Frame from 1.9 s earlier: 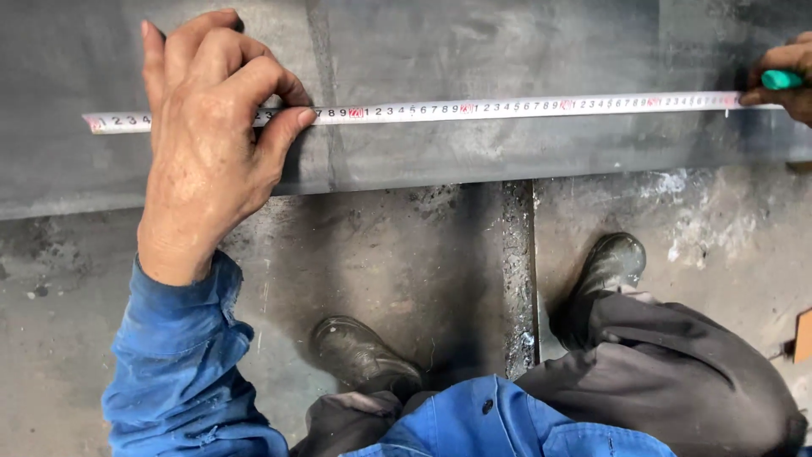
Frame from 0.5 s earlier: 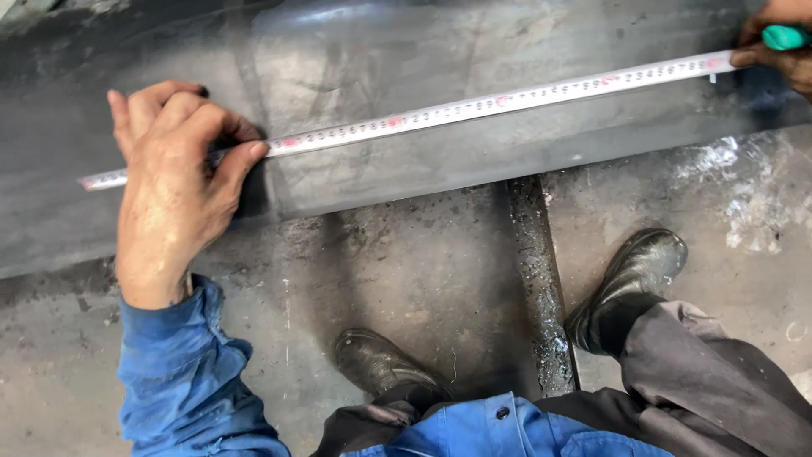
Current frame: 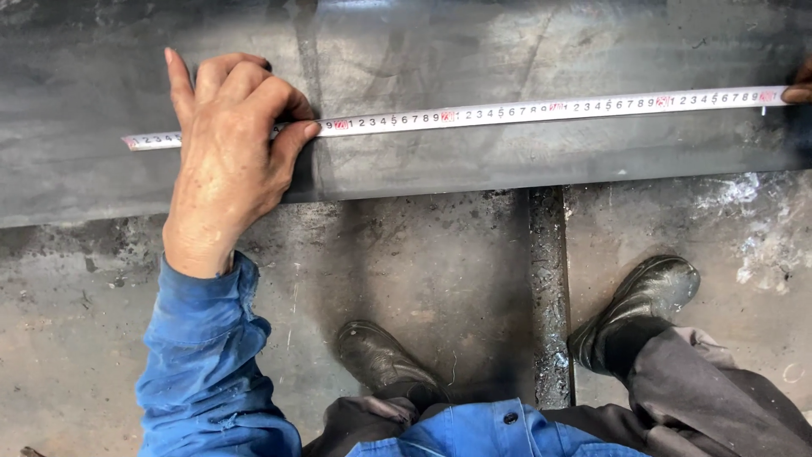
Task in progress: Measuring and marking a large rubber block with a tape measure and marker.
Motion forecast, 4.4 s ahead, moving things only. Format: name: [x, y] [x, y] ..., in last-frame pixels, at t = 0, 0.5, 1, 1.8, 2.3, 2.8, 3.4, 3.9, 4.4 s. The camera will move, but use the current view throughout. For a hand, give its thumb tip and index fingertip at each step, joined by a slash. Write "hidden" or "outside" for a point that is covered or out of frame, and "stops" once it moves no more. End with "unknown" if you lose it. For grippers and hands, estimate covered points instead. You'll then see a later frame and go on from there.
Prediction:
white measuring tape strip: [502, 113] [500, 119] [436, 132] [428, 135] [425, 139] [226, 134] [220, 123] [226, 120] [231, 118]
green marker pen: [762, 90] [660, 103] [500, 123] [498, 124] [496, 115] [58, 159] [65, 134] [69, 134] [54, 139]
left hand: [311, 132]/[300, 122] [305, 138]/[299, 128] [304, 142]/[298, 135] [305, 144]/[299, 138] [305, 146]/[296, 133] [325, 111]/[297, 71] [341, 110]/[329, 80] [349, 109]/[341, 80] [351, 107]/[339, 76]

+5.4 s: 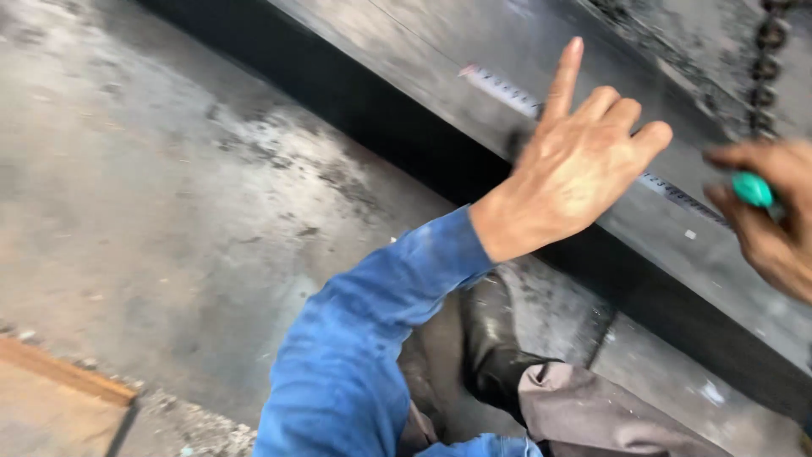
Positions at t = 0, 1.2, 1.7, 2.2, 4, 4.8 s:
white measuring tape strip: [672, 194] hidden hidden outside outside outside
green marker pen: [751, 189] hidden hidden outside [588, 119] [582, 111]
left hand: [618, 142]/[628, 137] [437, 66]/outside outside outside outside outside

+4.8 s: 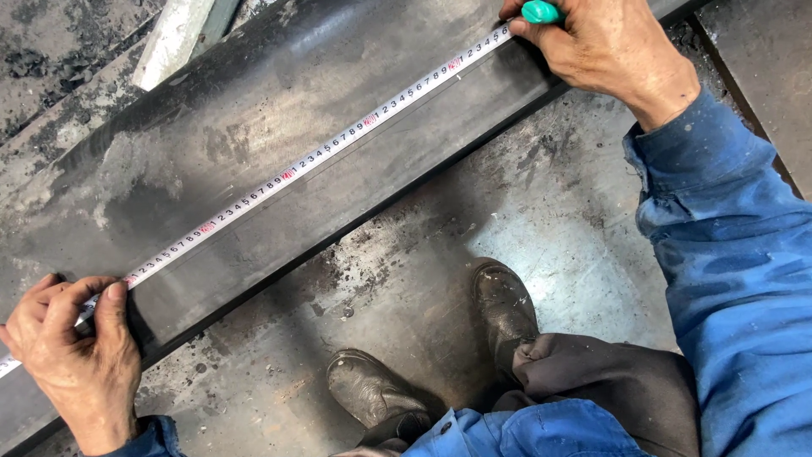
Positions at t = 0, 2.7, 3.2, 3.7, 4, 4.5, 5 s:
white measuring tape strip: [247, 201] [173, 273] [177, 263] [183, 260] [182, 264] [172, 267] [154, 280]
green marker pen: [539, 13] hidden hidden hidden outside [255, 211] [213, 230]
left hand: [119, 316]/[112, 308] [118, 312]/[110, 314] [125, 304]/[114, 305] [121, 323]/[111, 315] [126, 328]/[118, 322] [115, 313]/[109, 310] [107, 313]/[96, 315]

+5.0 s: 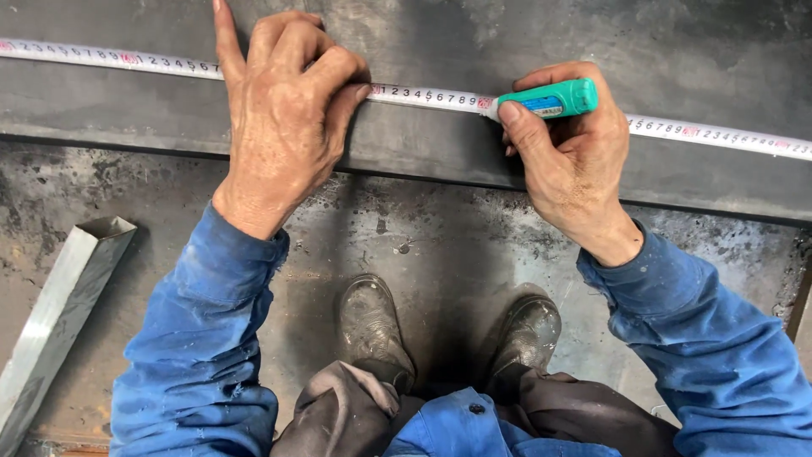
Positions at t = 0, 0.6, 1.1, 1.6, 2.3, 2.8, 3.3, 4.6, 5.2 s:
white measuring tape strip: [429, 96] [429, 97] [433, 95] [453, 99] [385, 105] [186, 62] [283, 77] [94, 79] [17, 66]
green marker pen: [543, 102] [541, 103] [590, 98] [551, 121] [544, 118] [565, 124] [653, 132] [386, 63] [136, 55]
left hand: [357, 89]/[357, 84] [360, 89]/[359, 84] [363, 89]/[363, 83] [341, 107]/[348, 98] [337, 98]/[319, 71] [14, 58]/outside [6, 51]/outside outside outside
right hand: [506, 108]/[523, 99] [504, 109]/[523, 100] [543, 100]/[566, 81] [573, 132]/[578, 108] [559, 118]/[563, 114] [541, 120]/[556, 116] [628, 115]/[631, 115] [392, 74]/[400, 63] [101, 55]/[139, 49]

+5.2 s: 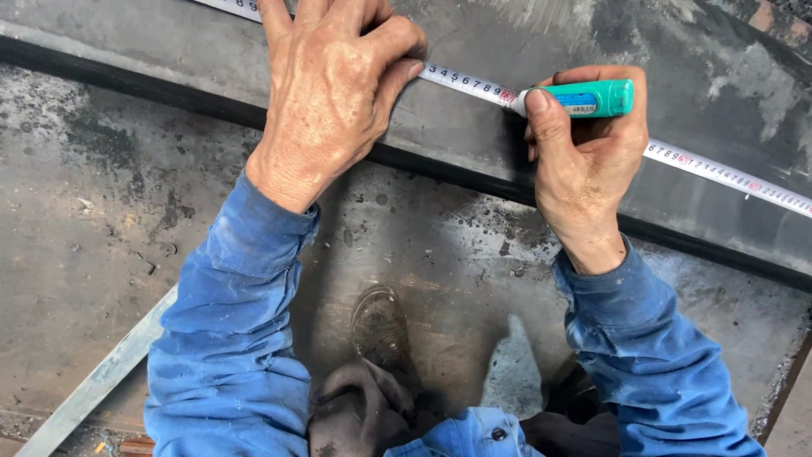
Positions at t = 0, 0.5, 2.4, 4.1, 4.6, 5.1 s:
white measuring tape strip: [501, 95] [497, 92] outside hidden hidden outside
green marker pen: [575, 100] [571, 101] outside hidden hidden [462, 6]
left hand: [411, 63]/[405, 62] [411, 62]/[406, 61] [432, 62]/[437, 38] unknown
right hand: [535, 91]/[565, 92] [530, 92]/[561, 95] outside unknown

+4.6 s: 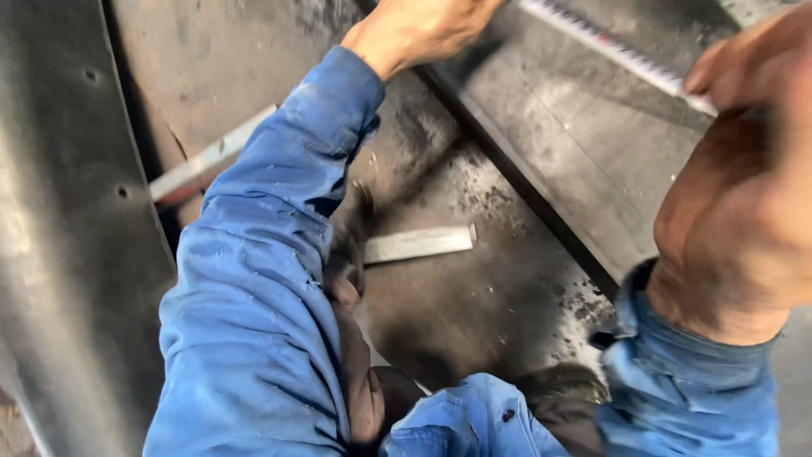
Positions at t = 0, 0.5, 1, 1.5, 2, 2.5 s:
white measuring tape strip: hidden [544, 32] [491, 2] outside outside outside
green marker pen: hidden [788, 230] [631, 165] [627, 155] [631, 155] [648, 170]

